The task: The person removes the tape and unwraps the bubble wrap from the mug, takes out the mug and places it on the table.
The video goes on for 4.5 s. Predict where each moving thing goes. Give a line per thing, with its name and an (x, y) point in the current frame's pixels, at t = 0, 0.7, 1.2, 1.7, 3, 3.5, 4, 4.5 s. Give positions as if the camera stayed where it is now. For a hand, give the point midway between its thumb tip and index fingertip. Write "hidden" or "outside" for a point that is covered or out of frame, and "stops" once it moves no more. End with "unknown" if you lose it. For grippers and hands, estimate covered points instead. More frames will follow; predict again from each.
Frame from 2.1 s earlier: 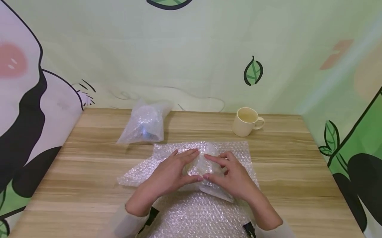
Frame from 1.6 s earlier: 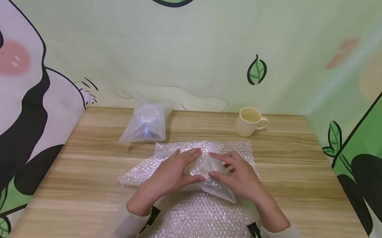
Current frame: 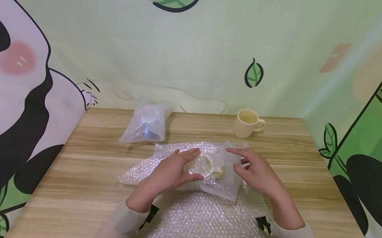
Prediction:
right hand: (225, 154) (234, 157) (235, 158) (238, 160) (242, 163) (244, 163) (227, 166) (226, 168)

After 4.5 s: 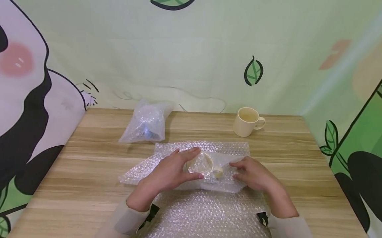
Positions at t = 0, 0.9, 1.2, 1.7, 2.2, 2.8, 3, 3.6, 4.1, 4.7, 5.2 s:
clear bubble wrap sheet: (197, 171) (197, 171) (197, 171) (197, 171) (197, 171) (197, 171) (197, 171) (196, 175) (195, 177) (193, 178) (192, 180)
right hand: (227, 166) (229, 166) (229, 166) (229, 166) (229, 165) (227, 164) (223, 164) (216, 172) (209, 176) (210, 177) (207, 178)

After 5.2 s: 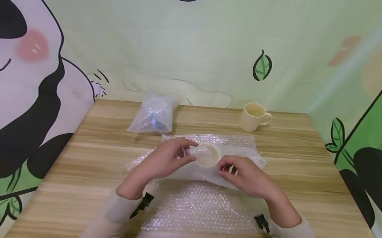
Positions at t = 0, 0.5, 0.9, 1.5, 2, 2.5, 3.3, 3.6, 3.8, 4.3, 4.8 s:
clear bubble wrap sheet: (199, 170) (199, 172) (198, 176) (198, 180) (200, 182) stops
left hand: (195, 149) (186, 156) (179, 166) (176, 178) (179, 181) (179, 184) (180, 187) stops
right hand: (213, 169) (211, 178) (210, 189) (210, 190) (217, 179) (218, 184) (219, 186) stops

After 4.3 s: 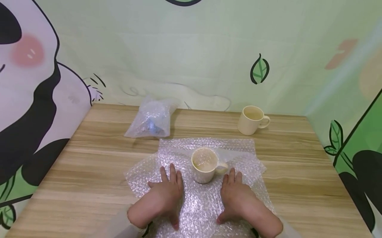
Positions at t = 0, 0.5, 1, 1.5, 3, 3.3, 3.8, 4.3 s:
right hand: (218, 191) (218, 191) (224, 180) (232, 159) (225, 147) (226, 144) (226, 140) (225, 140)

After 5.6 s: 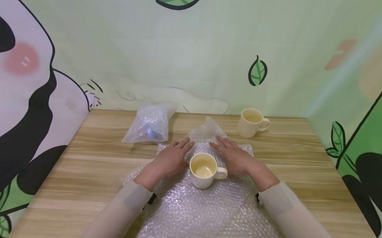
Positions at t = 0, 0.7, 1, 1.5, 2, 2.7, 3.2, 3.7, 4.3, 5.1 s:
left hand: (190, 150) (190, 152) (189, 152) (189, 153) (189, 153) (184, 159) (184, 178) (184, 178) (185, 176) (186, 175)
right hand: (212, 154) (208, 154) (208, 154) (210, 152) (210, 153) (210, 153) (213, 155) (220, 158) (226, 165) (228, 167)

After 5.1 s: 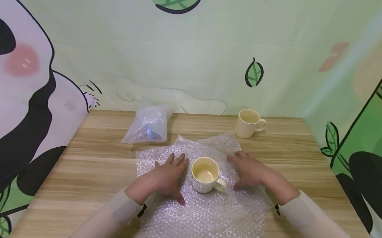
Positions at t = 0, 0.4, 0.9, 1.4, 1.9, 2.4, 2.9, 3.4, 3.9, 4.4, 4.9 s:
cream ceramic mug: (205, 175) (205, 175) (206, 175) (206, 175) (208, 161) (209, 141) (209, 126) (209, 116) (208, 115) (206, 116) (206, 119)
left hand: (185, 174) (193, 170) (202, 176) (202, 175) (203, 163) (204, 146) (204, 131) (204, 122) stops
right hand: (225, 167) (222, 172) (214, 186) (214, 186) (216, 173) (218, 148) (219, 129) (218, 117) stops

